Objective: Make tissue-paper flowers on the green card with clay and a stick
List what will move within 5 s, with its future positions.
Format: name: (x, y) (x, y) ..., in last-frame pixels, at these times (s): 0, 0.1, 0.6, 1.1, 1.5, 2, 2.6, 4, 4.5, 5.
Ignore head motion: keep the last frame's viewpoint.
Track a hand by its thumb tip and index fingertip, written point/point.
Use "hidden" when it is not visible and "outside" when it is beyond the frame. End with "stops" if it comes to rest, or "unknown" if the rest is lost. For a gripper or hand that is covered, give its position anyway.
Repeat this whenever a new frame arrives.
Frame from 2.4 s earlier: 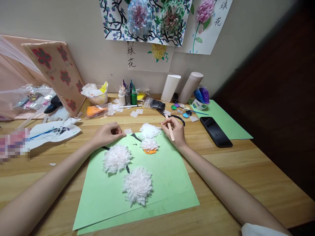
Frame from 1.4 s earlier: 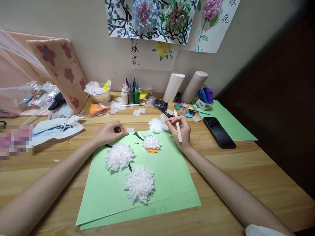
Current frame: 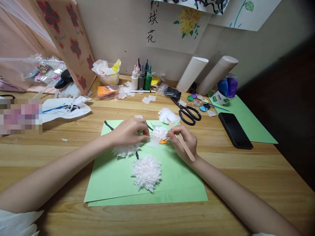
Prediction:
wooden craft stick: (183, 142) (181, 138) (176, 144) (173, 145) (185, 150) (178, 151) (181, 151) (180, 151) (173, 149) (180, 146)
small white tissue square: (155, 141) (155, 139) (154, 134) (153, 143) (153, 141) (153, 141) (155, 138) (154, 136) hidden hidden
left hand: (151, 139)/(148, 138) (150, 136)/(147, 137) (150, 131)/(147, 131) (143, 118)/(140, 112) (149, 139)/(148, 140) (150, 140)/(148, 139) (152, 135)/(149, 135) (153, 132)/(149, 135) (153, 131)/(148, 135) (149, 124)/(145, 128)
right hand: (170, 134)/(171, 138) (166, 134)/(169, 133) (162, 136)/(165, 136) (159, 142)/(165, 145) (171, 140)/(166, 148) (168, 142)/(164, 152) (173, 141)/(166, 150) (169, 139)/(167, 153) (163, 138)/(163, 150) (170, 133)/(168, 149)

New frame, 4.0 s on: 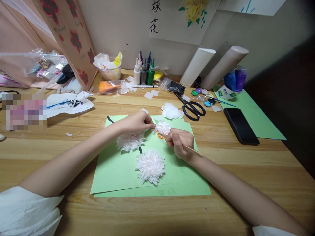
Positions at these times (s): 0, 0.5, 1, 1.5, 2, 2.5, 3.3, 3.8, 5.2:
wooden craft stick: (184, 146) (177, 143) (184, 141) (186, 144) (185, 144) (187, 145) (188, 146) (187, 145) (182, 140)
small white tissue square: (145, 111) (145, 111) (145, 111) (145, 111) (145, 111) (144, 112) (142, 106) (140, 106) (160, 135)
left hand: (156, 126)/(151, 130) (156, 125)/(151, 130) (152, 119)/(148, 123) (140, 112)/(137, 114) (140, 115)/(138, 112) (137, 111)/(137, 110) (138, 109)/(136, 110) (137, 108)/(137, 105) (158, 134)/(157, 135)
right hand: (173, 133)/(170, 148) (166, 132)/(166, 145) (174, 128)/(171, 143) (181, 132)/(174, 145) (181, 132)/(173, 145) (182, 133)/(175, 147) (183, 134)/(175, 147) (182, 134)/(174, 147) (171, 129)/(167, 141)

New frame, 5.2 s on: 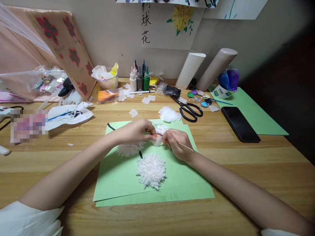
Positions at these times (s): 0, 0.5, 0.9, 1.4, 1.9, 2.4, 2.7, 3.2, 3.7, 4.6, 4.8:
wooden craft stick: (179, 144) (178, 152) (175, 147) (179, 147) (176, 143) (179, 146) (177, 145) (176, 141) stops
left hand: (156, 139)/(155, 139) (154, 132)/(151, 134) (155, 132)/(151, 134) (154, 132)/(153, 134) (153, 132)/(153, 135) (154, 132)/(152, 134) (155, 133)/(153, 134) (155, 132)/(152, 134) (154, 132)/(152, 134) (148, 132)/(150, 132) (148, 132)/(150, 132)
right hand: (168, 133)/(165, 145) (168, 142)/(167, 152) (164, 138)/(164, 149) (170, 136)/(169, 150) (165, 133)/(166, 146) (170, 134)/(168, 149) (166, 135)/(165, 148) (166, 131)/(165, 146) stops

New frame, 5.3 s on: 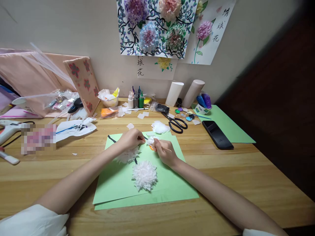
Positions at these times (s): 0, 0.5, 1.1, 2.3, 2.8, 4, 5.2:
wooden craft stick: (163, 147) (167, 148) (165, 135) (160, 148) (168, 158) (165, 147) (166, 148)
left hand: (144, 142)/(144, 143) (144, 142)/(144, 143) (144, 142)/(144, 143) (149, 144)/(145, 147) (148, 148)/(146, 149) (148, 145)/(145, 148) (148, 144)/(145, 148)
right hand: (156, 139)/(156, 152) (160, 139)/(158, 152) (161, 132)/(160, 133) (154, 146)/(155, 146) (164, 151)/(158, 157) (158, 140)/(158, 152) (158, 140)/(158, 153)

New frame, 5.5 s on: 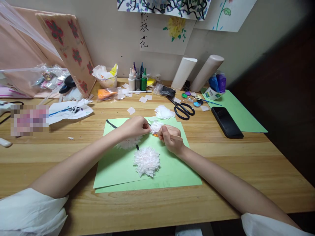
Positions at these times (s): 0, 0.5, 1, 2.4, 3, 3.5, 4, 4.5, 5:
wooden craft stick: (171, 136) (168, 133) (175, 139) (174, 141) (170, 136) (175, 140) (169, 136) (176, 140) (175, 138)
left hand: (150, 131)/(147, 134) (150, 130)/(146, 134) (147, 123)/(145, 126) (155, 132)/(148, 137) (151, 130)/(148, 134) (148, 134)/(145, 137) (148, 134)/(143, 138) (147, 135)/(144, 138) (143, 123)/(142, 124)
right hand: (163, 128)/(162, 141) (161, 126)/(161, 139) (166, 128)/(165, 141) (166, 133)/(165, 145) (161, 129)/(161, 141) (168, 131)/(165, 144) (160, 130)/(161, 142) (167, 129)/(166, 143) (167, 128)/(166, 143)

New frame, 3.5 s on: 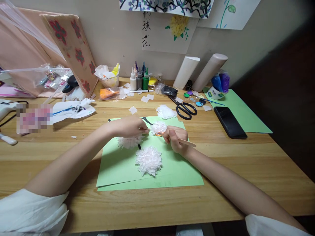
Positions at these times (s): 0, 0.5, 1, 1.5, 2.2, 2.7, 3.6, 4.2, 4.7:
wooden craft stick: (177, 140) (171, 136) (178, 139) (177, 138) (180, 138) (187, 141) (177, 128) (176, 131) (189, 122)
small white tissue square: (133, 110) (133, 110) (133, 110) (133, 110) (137, 110) (160, 130) hidden hidden hidden
left hand: (150, 134)/(147, 136) (149, 134)/(145, 137) (149, 134)/(145, 138) (145, 122)/(143, 124) (136, 109)/(134, 111) (160, 130)/(157, 131) (145, 127)/(146, 125) (147, 127)/(146, 125) (152, 112)/(152, 114)
right hand: (170, 130)/(167, 144) (162, 129)/(162, 141) (168, 128)/(168, 142) (169, 128)/(167, 142) (174, 126)/(169, 140) (182, 130)/(177, 144) (167, 120)/(167, 135) (167, 121)/(166, 136) (188, 112)/(179, 128)

